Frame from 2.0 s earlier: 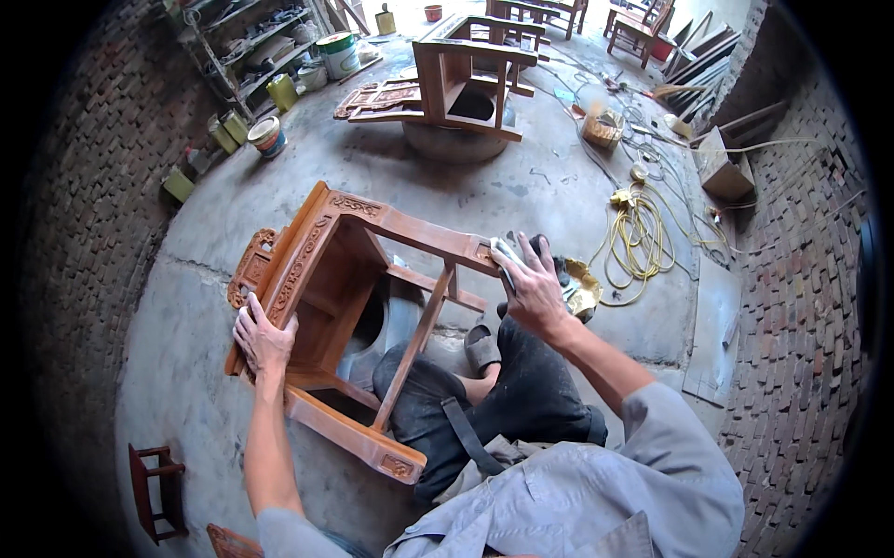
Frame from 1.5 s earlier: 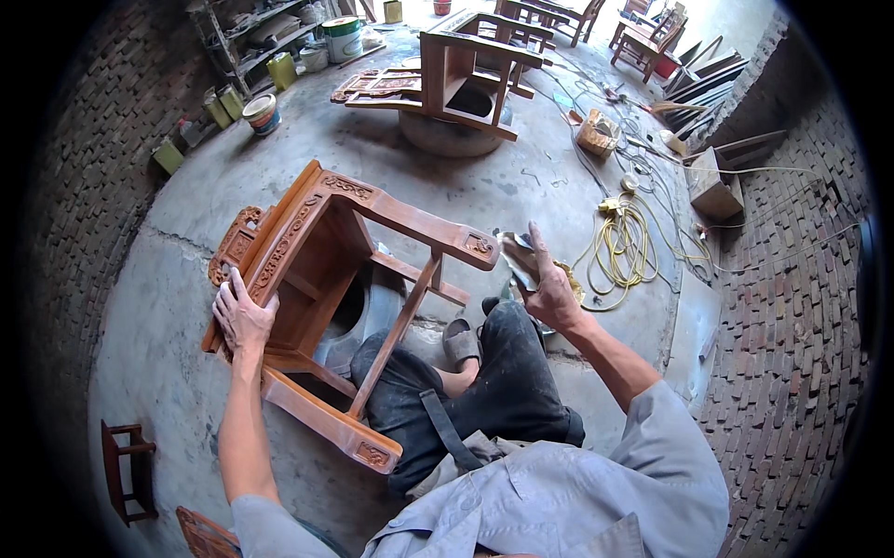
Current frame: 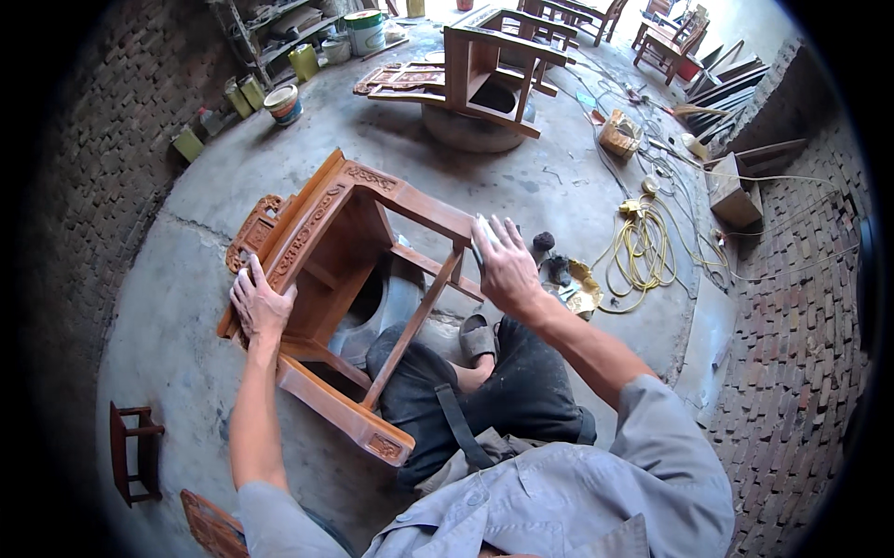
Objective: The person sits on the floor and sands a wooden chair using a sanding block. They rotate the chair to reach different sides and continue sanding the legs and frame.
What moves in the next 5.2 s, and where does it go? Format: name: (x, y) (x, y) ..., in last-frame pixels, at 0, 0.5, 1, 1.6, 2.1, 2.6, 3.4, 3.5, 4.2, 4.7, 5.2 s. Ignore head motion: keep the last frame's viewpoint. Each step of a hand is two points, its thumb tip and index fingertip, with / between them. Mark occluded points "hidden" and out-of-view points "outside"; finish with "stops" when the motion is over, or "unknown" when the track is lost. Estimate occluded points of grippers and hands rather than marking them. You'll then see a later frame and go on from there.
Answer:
folded sandpaper block: (481, 240) (476, 238) (476, 228) (417, 205) (427, 217) (393, 213) (451, 228) (482, 239) (514, 271) (458, 253) (406, 350)
right hand: (478, 256)/(479, 222) (471, 255)/(474, 221) (473, 247)/(473, 220) (417, 225)/(416, 193) (420, 235)/(424, 205) (402, 226)/(405, 195) (447, 253)/(446, 220) (476, 265)/(478, 228) (530, 297)/(509, 259) (473, 273)/(454, 251) (438, 367)/(406, 339)

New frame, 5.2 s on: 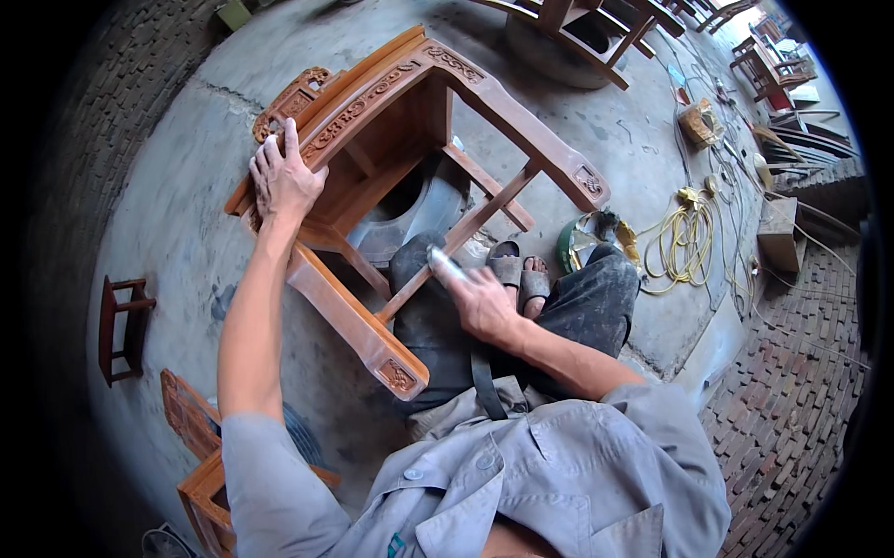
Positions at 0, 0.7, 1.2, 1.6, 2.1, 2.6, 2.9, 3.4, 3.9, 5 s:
folded sandpaper block: (443, 264) (389, 321) (381, 315) (420, 280) (393, 318) (465, 239) (462, 249) (519, 190) (450, 265) (606, 221)
right hand: (471, 290)/(447, 252) (407, 352)/(387, 311) (393, 345)/(383, 314) (448, 308)/(423, 272) (420, 337)/(389, 315) (471, 289)/(449, 253) (476, 280)/(457, 245) (524, 212)/(511, 177) (467, 295)/(441, 261) (597, 243)/(607, 203)

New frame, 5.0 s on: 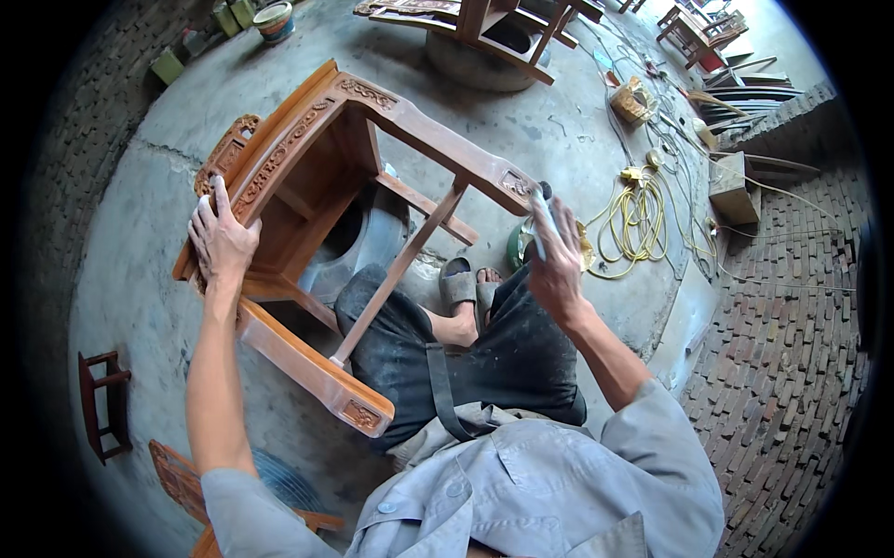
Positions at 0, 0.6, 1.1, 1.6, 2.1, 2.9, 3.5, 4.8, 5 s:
folded sandpaper block: (541, 220) (544, 227) (532, 220) (442, 372) (399, 427) (391, 411) (391, 422) (380, 407) (380, 411)
left hand: (250, 218)/(214, 173) (248, 220)/(211, 175) (249, 216)/(216, 171) (257, 205)/(218, 166) (263, 208)/(218, 168) (262, 206)/(217, 166) (261, 210)/(215, 169) (266, 200)/(222, 166) (267, 199)/(222, 165)
right hand: (536, 244)/(537, 203) (536, 247)/(539, 209) (518, 240)/(525, 204) (464, 394)/(429, 378) (427, 435)/(390, 435) (417, 423)/(371, 412) (405, 428)/(358, 409) (410, 403)/(366, 408) (423, 415)/(370, 414)

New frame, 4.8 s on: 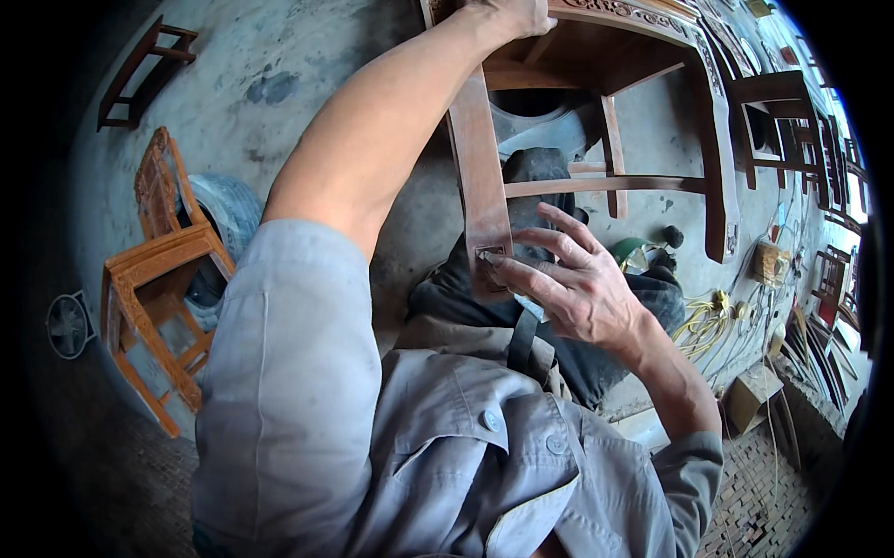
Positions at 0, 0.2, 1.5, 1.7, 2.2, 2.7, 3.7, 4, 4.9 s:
folded sandpaper block: (506, 276) (495, 279) (472, 168) (503, 291) (588, 236) (539, 264) (422, 138) (468, 248) (456, 110)
carved wooden chair: (573, 105) (572, 107) (572, 87) (567, 85) (606, 104) (606, 104) (548, 86) (550, 85) (552, 93)
left hand: (547, 16)/outside (549, 17)/outside (546, 25)/outside (563, 20)/outside (570, 257)/(572, 227) (517, 274)/(532, 210) (428, 178)/(415, 108) (448, 238)/(487, 219) (445, 128)/(477, 103)
right hand: (530, 298)/(498, 266) (523, 318)/(493, 274) (480, 229)/(473, 167) (517, 301)/(508, 254) (618, 251)/(595, 236) (572, 287)/(581, 280) (730, 175)/(718, 183) (718, 177)/(716, 183) (724, 182)/(717, 187)

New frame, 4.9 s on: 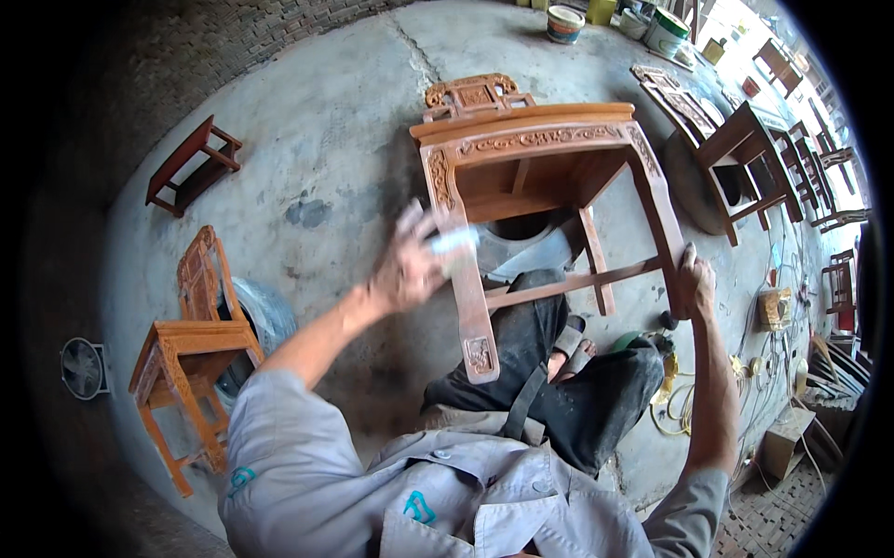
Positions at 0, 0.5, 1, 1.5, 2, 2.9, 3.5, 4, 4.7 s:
folded sandpaper block: (451, 243) (438, 165) (437, 146) (438, 174) (443, 196) (431, 143) (458, 140) (418, 145) (554, 126)
left hand: (444, 257)/(465, 236) (438, 188)/(451, 166) (441, 165)/(453, 144) (443, 204)/(457, 182) (442, 206)/(450, 182) (425, 159)/(434, 145) (449, 153)/(466, 136) (424, 163)/(439, 145) (546, 137)/(563, 128)

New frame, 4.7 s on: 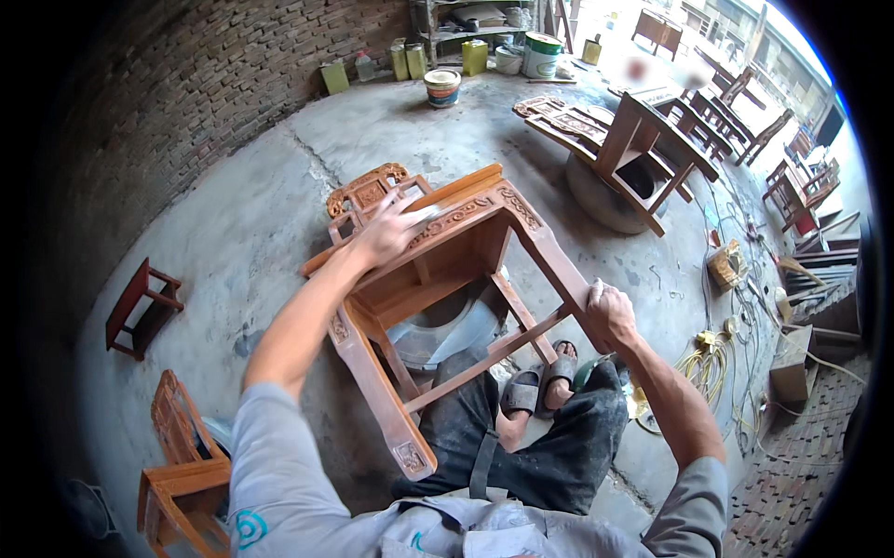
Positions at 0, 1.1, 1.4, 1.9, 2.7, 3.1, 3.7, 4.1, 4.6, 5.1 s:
folded sandpaper block: (422, 215) (482, 180) (484, 168) (375, 217) (437, 189) (382, 215) (473, 172) (485, 170) (341, 245) (296, 263)
left hand: (417, 229)/(432, 213) (473, 200)/(485, 180) (485, 187)/(491, 169) (391, 231)/(401, 205) (420, 214)/(428, 193) (376, 242)/(393, 223) (460, 195)/(475, 181) (468, 196)/(480, 178) (333, 276)/(343, 253) (309, 277)/(315, 255)

